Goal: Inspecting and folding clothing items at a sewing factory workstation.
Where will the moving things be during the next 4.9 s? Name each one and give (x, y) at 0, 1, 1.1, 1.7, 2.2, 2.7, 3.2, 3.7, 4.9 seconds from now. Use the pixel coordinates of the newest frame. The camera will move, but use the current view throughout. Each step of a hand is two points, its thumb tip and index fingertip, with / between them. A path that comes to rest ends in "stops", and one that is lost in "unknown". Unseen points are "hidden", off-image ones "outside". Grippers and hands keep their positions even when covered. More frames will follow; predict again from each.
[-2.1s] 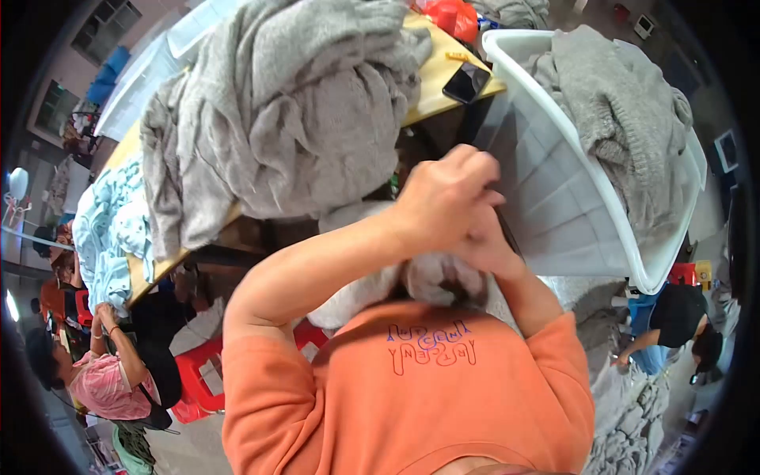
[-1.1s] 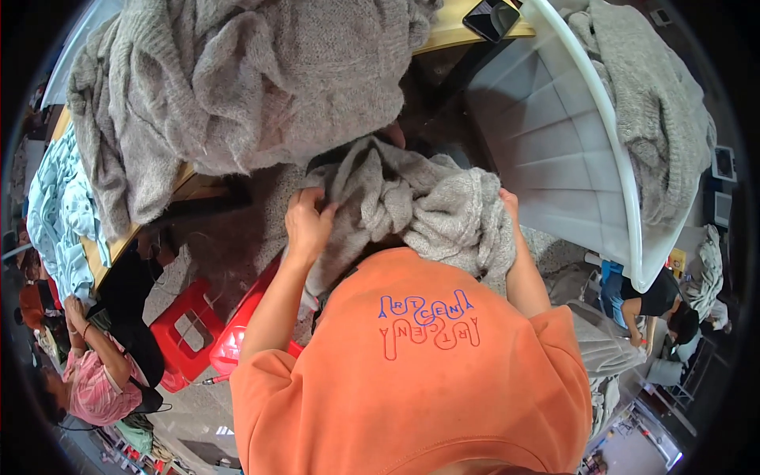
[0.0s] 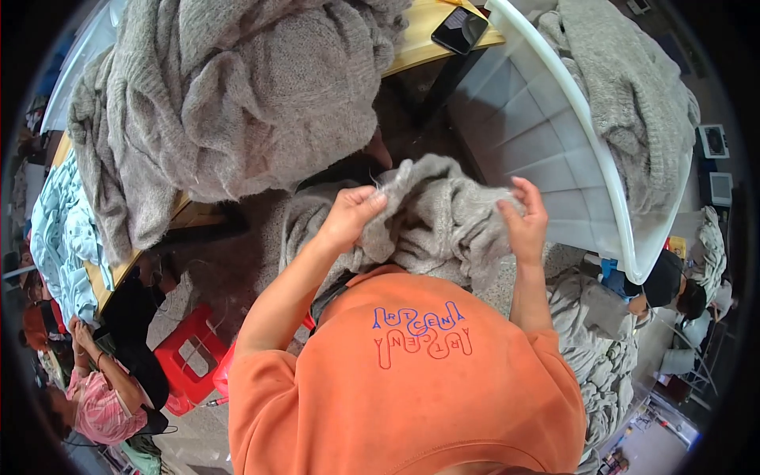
grey knit sweater: (410, 220) (380, 217) (381, 216) (387, 219) (389, 219) (332, 222) (312, 243) (316, 242) (373, 217)
left hand: (385, 202)/(389, 208) (381, 234)/(379, 230) (384, 241)/(385, 237) (367, 227)/(371, 221) (337, 213)/(339, 203) (385, 229)/(389, 227) (385, 223)/(389, 224) (373, 231)/(375, 223) (380, 226)/(375, 226)
right hand: (493, 206)/(506, 182) (401, 227)/(389, 223) (400, 230)/(393, 224) (413, 253)/(413, 229) (454, 247)/(444, 236) (399, 252)/(387, 243) (403, 231)/(390, 229) (398, 223)/(389, 219) (398, 227)/(392, 221)

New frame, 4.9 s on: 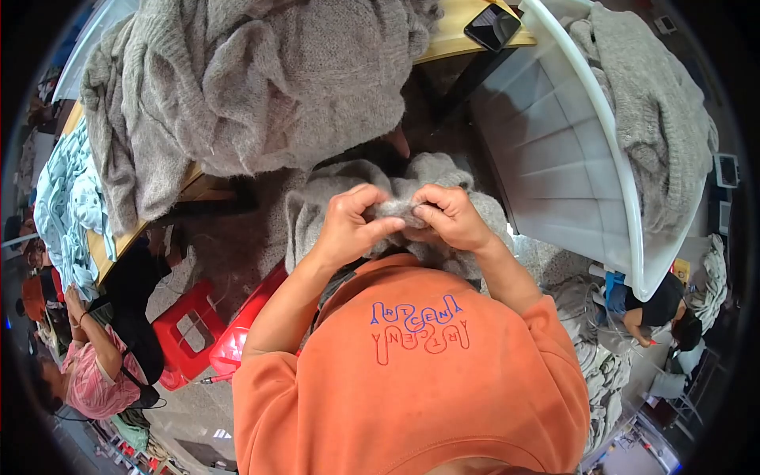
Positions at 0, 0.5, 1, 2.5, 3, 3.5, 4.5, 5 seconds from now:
grey knit sweater: (392, 204) (391, 205) (407, 202) (388, 202) (388, 199) (389, 198) (392, 198) (395, 197)
left hand: (400, 214)/(394, 213) (406, 213)/(410, 216) (391, 196)/(390, 197) (408, 228)/(412, 221) (397, 223)/(400, 218) (404, 223)/(404, 223) (387, 208)/(387, 212) (404, 227)/(405, 225)
right hand: (416, 217)/(411, 210) (414, 211)/(414, 206) (438, 226)/(440, 210) (422, 233)/(420, 227) (418, 226)/(415, 217) (422, 221)/(418, 214) (409, 217)/(409, 214) (412, 222)/(410, 221)

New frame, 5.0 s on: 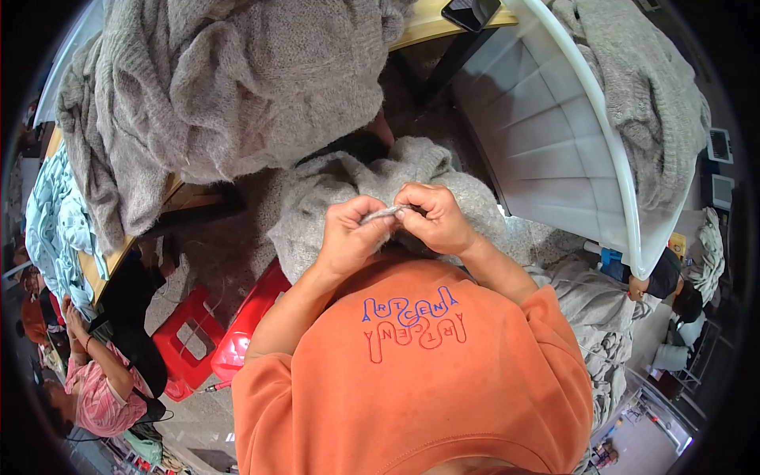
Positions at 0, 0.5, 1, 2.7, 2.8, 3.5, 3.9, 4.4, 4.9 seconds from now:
grey knit sweater: (380, 190) (383, 189) (399, 190) (345, 193) (346, 194) (326, 210) (322, 224) (363, 184) (424, 186)
left hand: (392, 220)/(392, 218) (393, 219)/(390, 219) (379, 226)/(379, 227) (386, 214)/(393, 207) (389, 216)/(394, 209) (396, 200)/(391, 200) (401, 217)/(398, 213) (374, 207)/(370, 201) (373, 219)/(372, 225)
right hand: (400, 215)/(398, 214) (402, 214)/(402, 218) (388, 219)/(393, 212) (401, 210)/(388, 203) (405, 213)/(391, 206) (410, 200)/(409, 207) (412, 202)/(406, 201) (421, 201)/(412, 185) (383, 210)/(385, 209)

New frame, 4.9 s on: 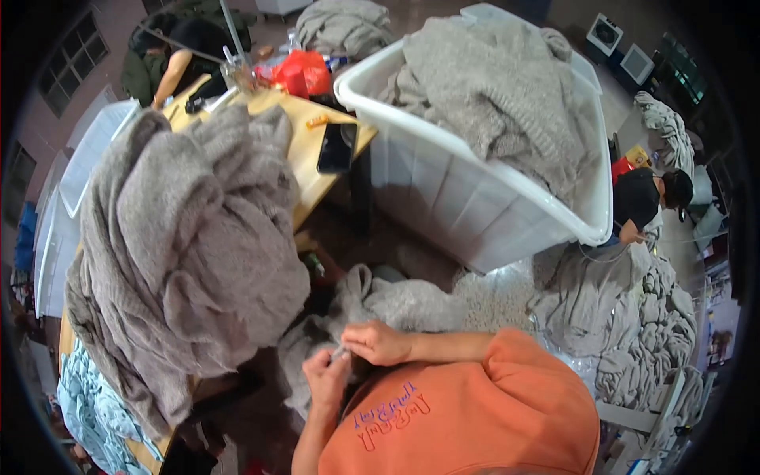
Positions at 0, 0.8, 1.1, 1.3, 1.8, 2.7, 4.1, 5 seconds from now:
grey knit sweater: (368, 315) (369, 312) (367, 316) (366, 310) (356, 313) (376, 308) (359, 318) (351, 317)
left hand: (345, 355)/(346, 360) (311, 340)/(317, 328) (294, 345)/(296, 337) (303, 339)/(305, 337) (353, 344)/(357, 351) (343, 344)/(346, 347) (346, 341)/(343, 343) (357, 333)/(353, 335)
right hand: (346, 347)/(347, 345) (381, 324)/(371, 314) (395, 319)/(384, 311) (395, 318)/(379, 306) (368, 359)/(362, 355) (358, 348)/(361, 345) (365, 344)/(365, 340) (365, 326)/(360, 317)

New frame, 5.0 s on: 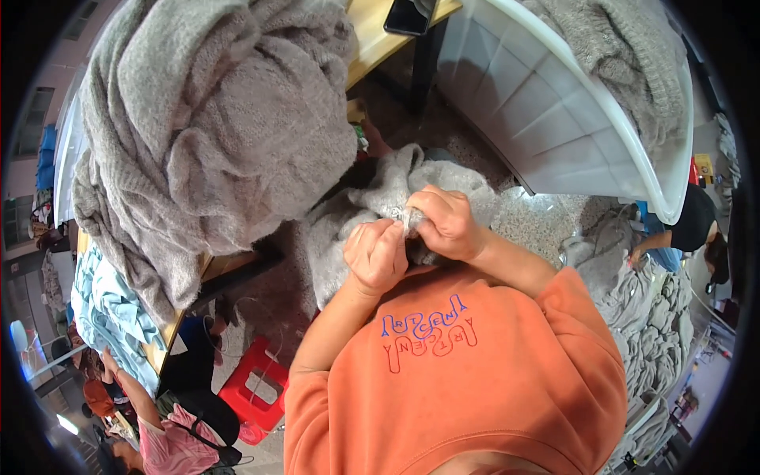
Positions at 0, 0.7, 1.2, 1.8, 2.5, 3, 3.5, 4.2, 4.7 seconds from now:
grey knit sweater: (128, 259) (128, 259) (128, 259) (128, 259) (128, 259) (127, 245) (94, 271) (279, 219) (331, 222)
left hand: (402, 224)/(399, 227) (362, 219)/(366, 210) unknown
right hand: (415, 219)/(413, 206) (401, 270)/(385, 255) (537, 209)/(524, 176) (463, 250)/(459, 228) (448, 247)/(441, 229) (454, 245)/(455, 228) (445, 244)/(444, 227) (501, 193)/(452, 175) (142, 273)/(146, 255)

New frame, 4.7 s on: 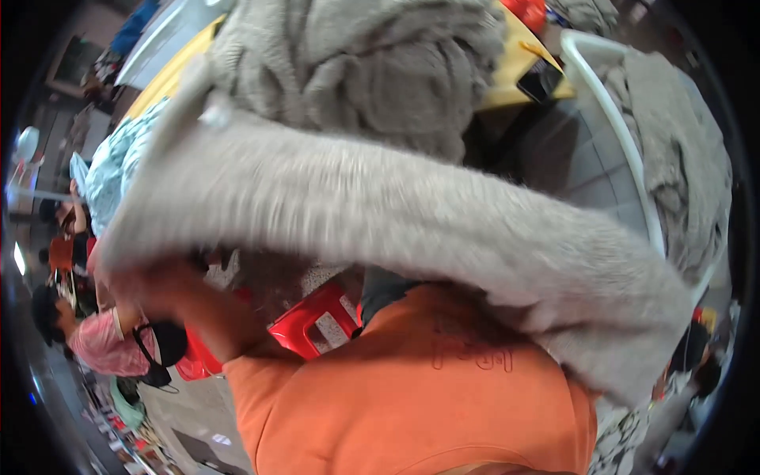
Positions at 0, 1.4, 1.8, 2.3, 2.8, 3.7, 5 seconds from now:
grey knit sweater: (392, 214) (478, 240) (459, 233) (456, 234) (458, 233) (445, 235) (443, 236)
left hand: (176, 202)/(165, 189) (427, 216)/(434, 207) (448, 250)/(453, 246) (436, 229)/(440, 222) (445, 242)/(449, 242) (426, 242)/(435, 237) (429, 243)/(427, 250)
right hand: (199, 188)/(207, 176) (467, 322)/(472, 296) (456, 246)/(457, 243) (476, 252)/(470, 244) (460, 262)/(457, 255) (448, 244)/(447, 234) (436, 252)/(437, 250)

